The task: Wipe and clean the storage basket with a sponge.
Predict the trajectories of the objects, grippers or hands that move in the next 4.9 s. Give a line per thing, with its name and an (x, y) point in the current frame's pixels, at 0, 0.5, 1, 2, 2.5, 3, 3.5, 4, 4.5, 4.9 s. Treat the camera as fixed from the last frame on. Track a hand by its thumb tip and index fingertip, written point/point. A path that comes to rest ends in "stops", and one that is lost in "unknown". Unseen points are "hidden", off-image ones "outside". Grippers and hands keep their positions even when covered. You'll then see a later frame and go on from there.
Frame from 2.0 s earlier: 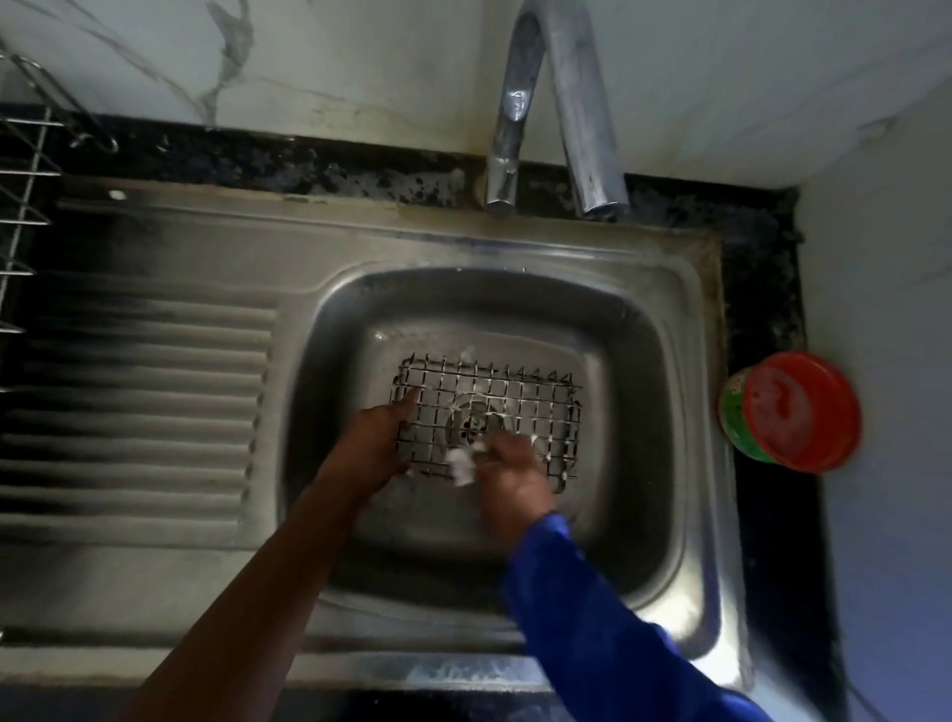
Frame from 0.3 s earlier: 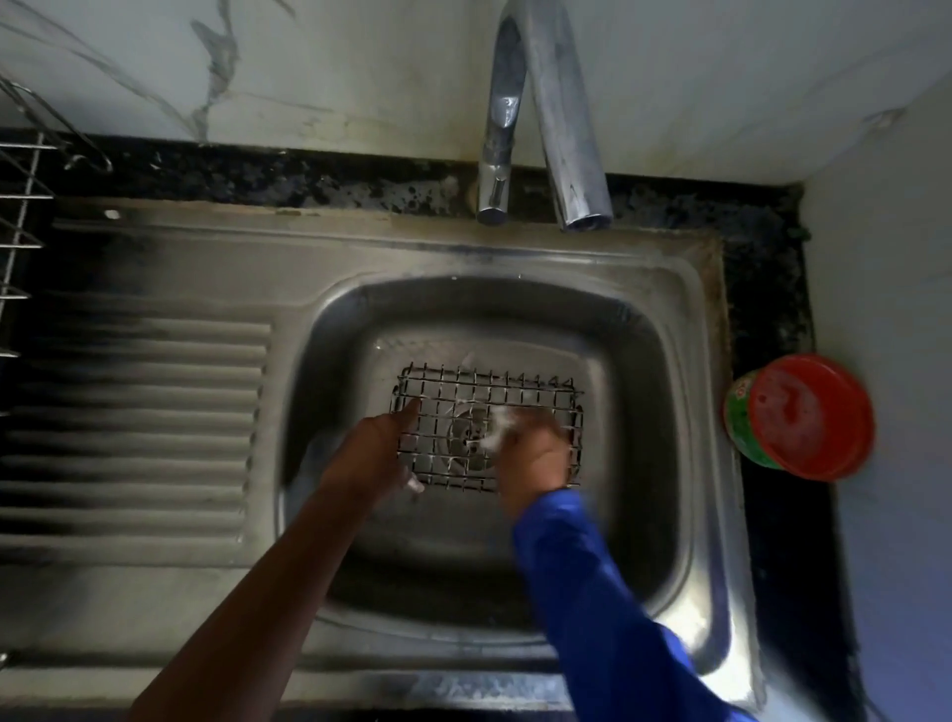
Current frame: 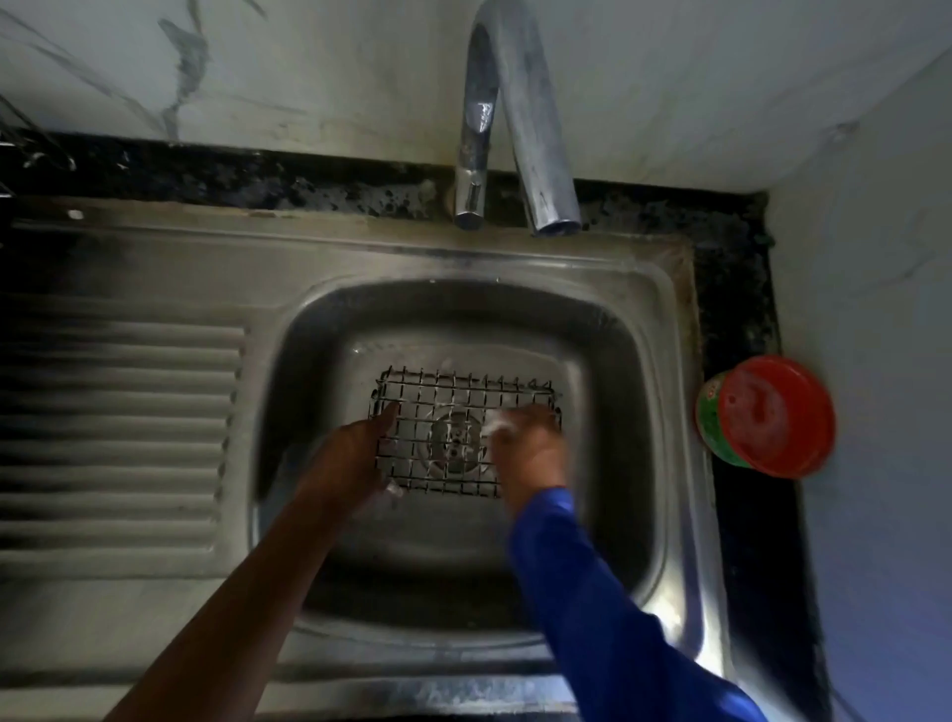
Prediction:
black wire storage basket: (464, 433) (470, 419) (466, 418) (461, 408) (453, 410) (458, 409) (452, 406) (459, 402) (456, 401) (453, 409)
small white sponge: (495, 426) (531, 390) (534, 376) (496, 364) (516, 351) (455, 348) (438, 345) (377, 374) (388, 361) (395, 351)
left hand: (389, 482)/(396, 403) (385, 499)/(402, 406) (491, 496)/(478, 407) (452, 493)/(432, 402) (434, 497)/(417, 406) (436, 497)/(417, 405) (420, 490)/(416, 406) (427, 490)/(411, 407) (424, 497)/(418, 409) (443, 519)/(423, 422)
right hand: (516, 430)/(514, 415) (542, 391)/(540, 387) (552, 382)/(546, 371) (506, 370)/(501, 368) (511, 351)/(514, 361) (460, 357)/(461, 355) (457, 347)/(450, 336) (390, 367)/(379, 368) (387, 342)/(392, 359) (396, 342)/(403, 353)

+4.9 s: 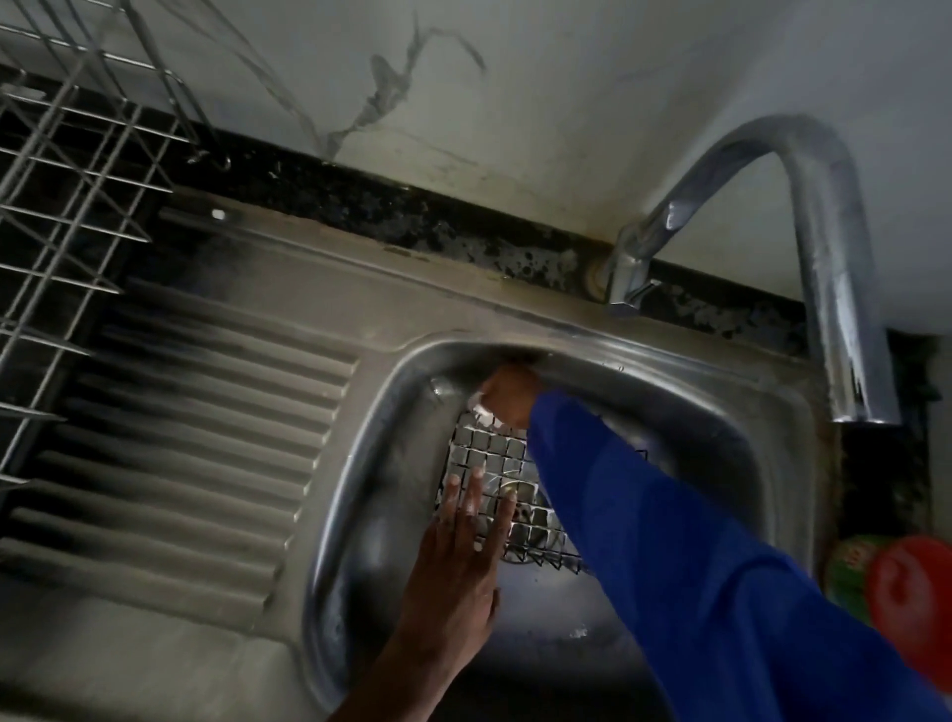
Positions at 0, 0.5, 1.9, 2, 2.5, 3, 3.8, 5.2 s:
black wire storage basket: (531, 488) (548, 497) (582, 556) (579, 560) (576, 567) (578, 565) (574, 570) (566, 576)
small white sponge: (480, 409) (494, 432) (495, 493) (491, 481) (558, 464) (541, 540) (587, 515) (631, 576)
left hand: (498, 609)/(499, 497) (540, 530)/(487, 438) (488, 593)/(482, 551) (485, 592)/(481, 552) (498, 604)/(482, 570) (486, 598)/(488, 567) (492, 615)/(482, 577) (487, 620)/(477, 585)
right hand: (485, 401)/(488, 412) (499, 435)/(493, 417) (524, 525)/(488, 499) (523, 505)/(494, 481) (563, 505)/(547, 485) (559, 551)/(540, 516) (616, 538)/(591, 507) (644, 624)/(614, 580)

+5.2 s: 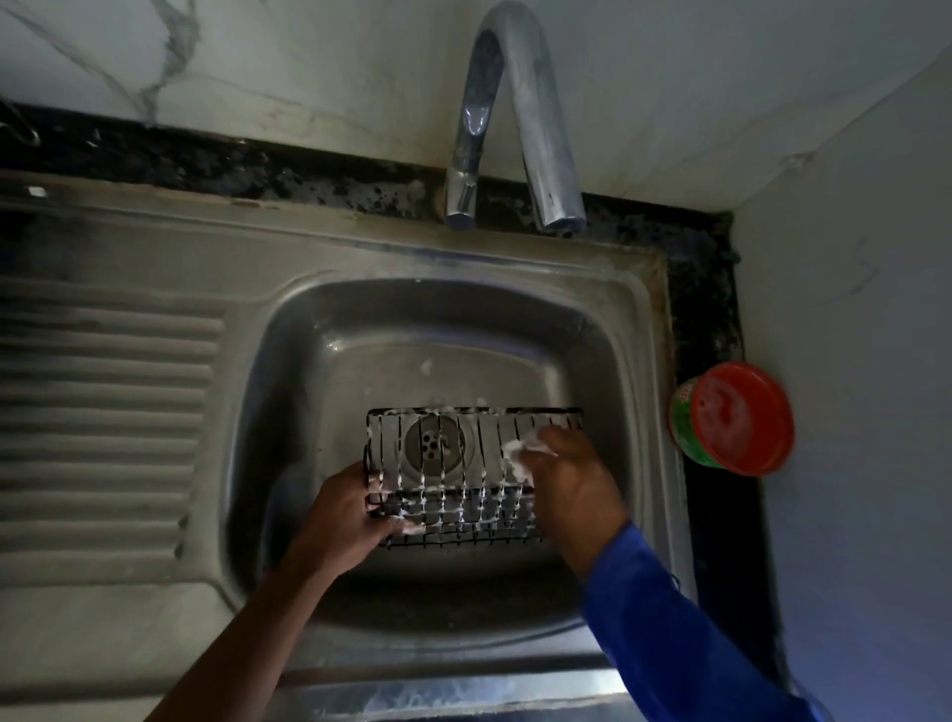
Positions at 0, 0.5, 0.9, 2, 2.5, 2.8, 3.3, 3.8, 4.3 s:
black wire storage basket: (473, 473) (474, 470) (473, 471) (474, 468) (469, 460) (466, 457) (388, 440) (386, 426) (389, 427)
small white sponge: (522, 456) (545, 443) (568, 441) (589, 423) (579, 419) (573, 420) (376, 390) (397, 421) (415, 396)
left hand: (409, 528)/(393, 499) (419, 522)/(396, 473) (414, 527)/(398, 486) (416, 530)/(402, 495) (416, 521)/(391, 469) (410, 520)/(397, 487) (428, 479)/(423, 464) (396, 479)/(363, 423) (421, 492)/(398, 411)
right hand: (538, 492)/(508, 462) (563, 428)/(547, 418) (585, 440)/(569, 426) (611, 422)/(588, 412) (598, 426)/(582, 420) (596, 415)/(580, 404) (402, 400)/(376, 391) (411, 427)/(396, 426) (437, 417)/(420, 400)

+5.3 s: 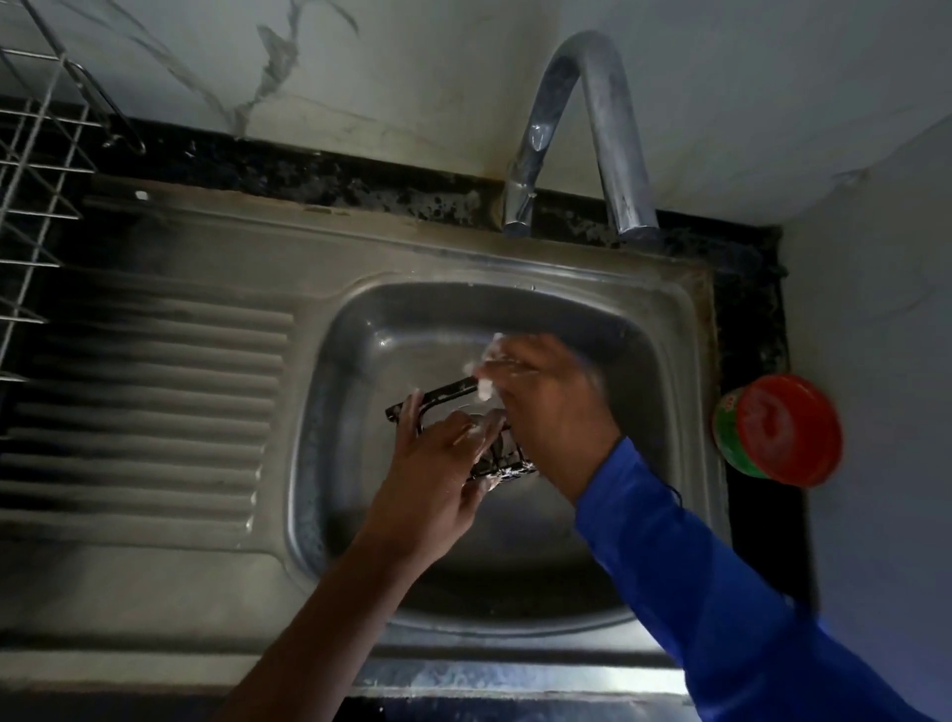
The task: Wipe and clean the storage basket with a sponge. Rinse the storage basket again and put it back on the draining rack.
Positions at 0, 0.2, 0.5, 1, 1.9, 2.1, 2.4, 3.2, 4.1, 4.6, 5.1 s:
black wire storage basket: (479, 424) (490, 434) (493, 441) (476, 440) (461, 471) (491, 441) (496, 420) (491, 425) (506, 433) stops
small white sponge: (488, 372) (524, 378) (446, 396) (496, 376) (582, 471) (604, 451) (748, 431) (775, 431) stops
chrome faucet handle: (518, 213) (518, 213) (518, 213) (518, 213) (518, 213) (518, 213) (518, 213) (518, 213) (518, 213) (526, 212) (496, 223)
left hand: (483, 488)/(501, 417) (474, 498)/(509, 421) (487, 495)/(527, 433) (456, 506)/(467, 439) (445, 456)/(429, 477) (453, 469)/(462, 453) (442, 459)/(453, 429) (407, 445)/(407, 450) (520, 195)/(506, 236) (522, 211)/(509, 214) (482, 214)/(493, 244)
right hand: (494, 397)/(479, 382) (533, 379)/(507, 371) (463, 393)/(432, 395) (499, 379)/(481, 377) (578, 471)/(570, 462) (598, 448)/(600, 433) (759, 426)/(775, 414) (796, 425)/(788, 415) (554, 275)/(566, 298) (550, 316)/(563, 325) (524, 297)/(520, 291)

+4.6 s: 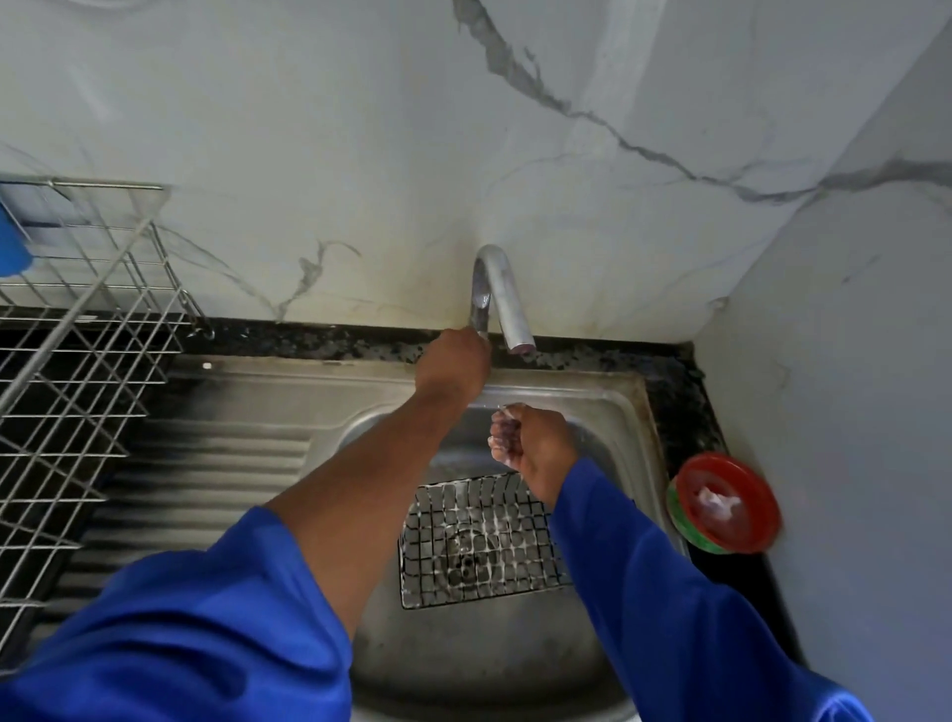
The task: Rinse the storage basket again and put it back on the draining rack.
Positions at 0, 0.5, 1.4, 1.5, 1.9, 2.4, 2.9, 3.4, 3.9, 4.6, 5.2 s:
black wire storage basket: (483, 540) (483, 540) (483, 540) (483, 540) (483, 540) (493, 533) (479, 486) (489, 467) (510, 471) (518, 459) (509, 461)
chrome faucet handle: (479, 348) (457, 358) stops
left hand: (474, 348)/(467, 351) (448, 353)/(457, 373) (459, 431)/(480, 437) (465, 431)/(490, 443) (515, 425)/(534, 431) (504, 402)/(515, 422) (470, 401)/(475, 413) (479, 404)/(497, 413) (497, 401)/(521, 409) (498, 395)/(516, 398) (502, 424)/(507, 410)
right hand: (502, 420)/(506, 423) (480, 408)/(475, 403) (486, 443)/(481, 447) (490, 444)/(484, 447) (523, 430)/(515, 433) (558, 494)/(562, 486) (486, 446)/(488, 427) (507, 403)/(497, 405) (504, 391)/(496, 383) (519, 392)/(516, 395) (511, 386)/(499, 376)

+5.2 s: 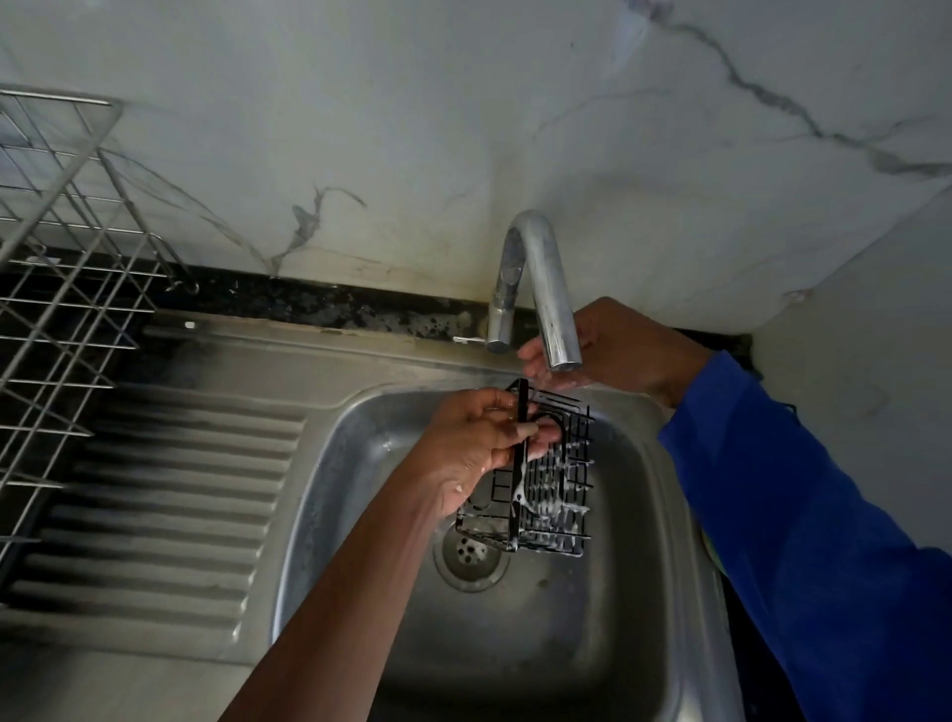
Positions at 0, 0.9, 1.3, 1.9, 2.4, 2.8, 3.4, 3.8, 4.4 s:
black wire storage basket: (531, 479) (525, 494) (556, 474) (553, 493) (538, 483) (531, 487) (509, 463) (520, 444) (508, 477)
left hand: (526, 433)/(532, 414) (535, 416)/(527, 423) (519, 381)/(520, 374) (524, 405)/(520, 405) (542, 392)/(545, 387) (535, 385)/(544, 400) (493, 348)/(484, 389) (498, 336)/(492, 367) (455, 361)/(451, 386)
right hand: (540, 390)/(527, 374) (576, 409)/(571, 428) (618, 403)/(608, 425) (623, 445)/(610, 466) (553, 413)/(538, 432) (548, 399)/(553, 444) (504, 378)/(534, 399) (510, 409)/(547, 403) (499, 399)/(516, 376)

